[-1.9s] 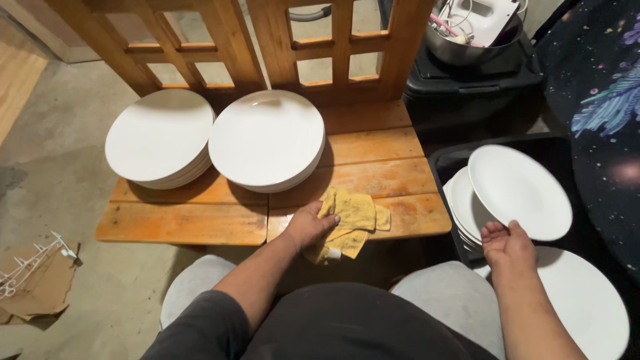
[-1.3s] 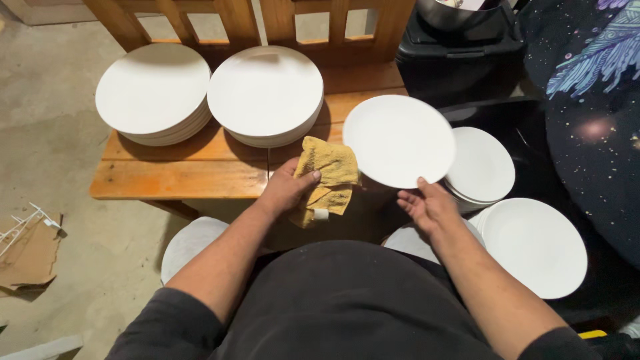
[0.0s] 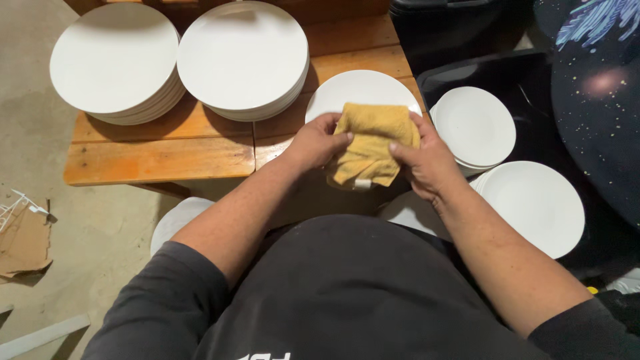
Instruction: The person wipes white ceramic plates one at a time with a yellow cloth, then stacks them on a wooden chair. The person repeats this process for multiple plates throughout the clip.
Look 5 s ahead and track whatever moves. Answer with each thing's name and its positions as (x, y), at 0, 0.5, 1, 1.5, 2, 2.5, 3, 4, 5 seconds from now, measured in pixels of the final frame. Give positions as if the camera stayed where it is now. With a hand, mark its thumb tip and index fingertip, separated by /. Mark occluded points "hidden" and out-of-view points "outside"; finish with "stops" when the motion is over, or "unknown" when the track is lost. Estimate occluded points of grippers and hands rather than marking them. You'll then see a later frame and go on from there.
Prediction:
yellow cloth: (372, 143) (365, 131) (356, 98) (344, 110) (336, 125) (398, 138) (344, 102) (377, 127) (371, 88)
left hand: (354, 135)/(353, 120) (331, 173)/(304, 113) (337, 176)/(306, 112) (336, 176)/(306, 124) (332, 175)/(310, 128) (336, 173)/(303, 108) stops
right hand: (391, 144)/(401, 112) (367, 146)/(371, 106) (325, 109)/(341, 72) (319, 125)/(321, 92) (314, 135)/(316, 103) (385, 157)/(379, 121) (317, 126)/(321, 89) (358, 150)/(350, 116) (346, 94)/(354, 65)

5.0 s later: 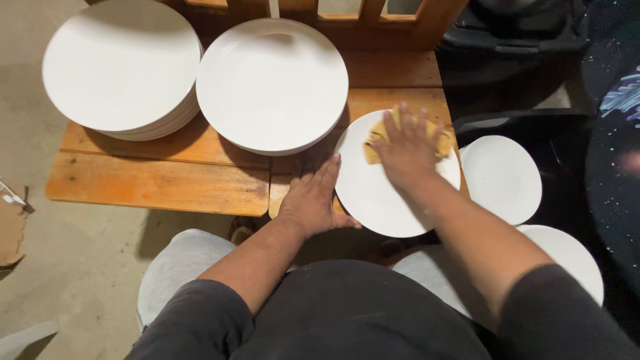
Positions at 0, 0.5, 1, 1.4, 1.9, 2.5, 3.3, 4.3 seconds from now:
yellow cloth: (405, 138) (408, 224) (480, 244) (476, 198) (477, 187) (431, 226) (456, 167) hidden
white ceramic plate: (397, 173) (391, 171) (393, 167) (438, 164) (426, 201) (426, 190) (451, 182) (520, 194)
left hand: (360, 233)/(333, 154) (347, 229)/(361, 180) (366, 204)/(404, 191) (421, 185)/(422, 162) (400, 225)/(406, 194) (408, 233)/(404, 194) (416, 260)/(424, 227) (425, 276)/(484, 254)
right hand: (377, 141)/(390, 110) (393, 255)/(377, 213) (505, 237)/(485, 218) (469, 223)/(481, 178) (442, 210)/(464, 152) (411, 253)/(444, 215) (492, 142)/(462, 132) (515, 164)/(466, 143)

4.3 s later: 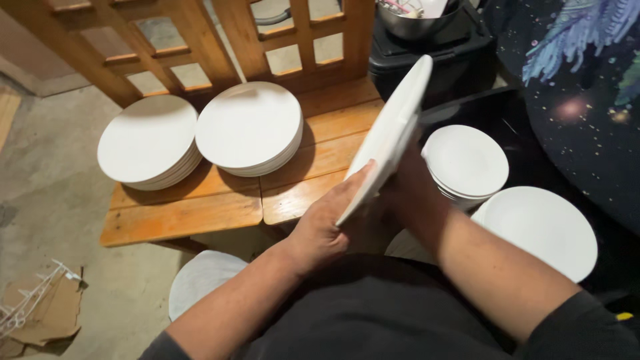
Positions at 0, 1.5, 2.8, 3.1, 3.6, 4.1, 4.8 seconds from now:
yellow cloth: hidden (393, 213) (379, 223) (379, 222) (381, 220) (364, 192) (338, 189)
white ceramic plate: (388, 140) (228, 138) (143, 142) (146, 138) (148, 136) (186, 131) (186, 131)
left hand: (355, 218)/(377, 185) (198, 181)/(198, 169) (135, 176)/(138, 173) (151, 178)/(140, 172) (154, 177)/(135, 179) (316, 195)/(307, 163) (331, 189)/(328, 184)
right hand: (404, 130)/(381, 130) (393, 192)/(374, 201) (375, 210)/(367, 217) (375, 212)/(368, 219) (378, 212)/(369, 216) (368, 185)/(353, 187) (496, 218)/(477, 217)

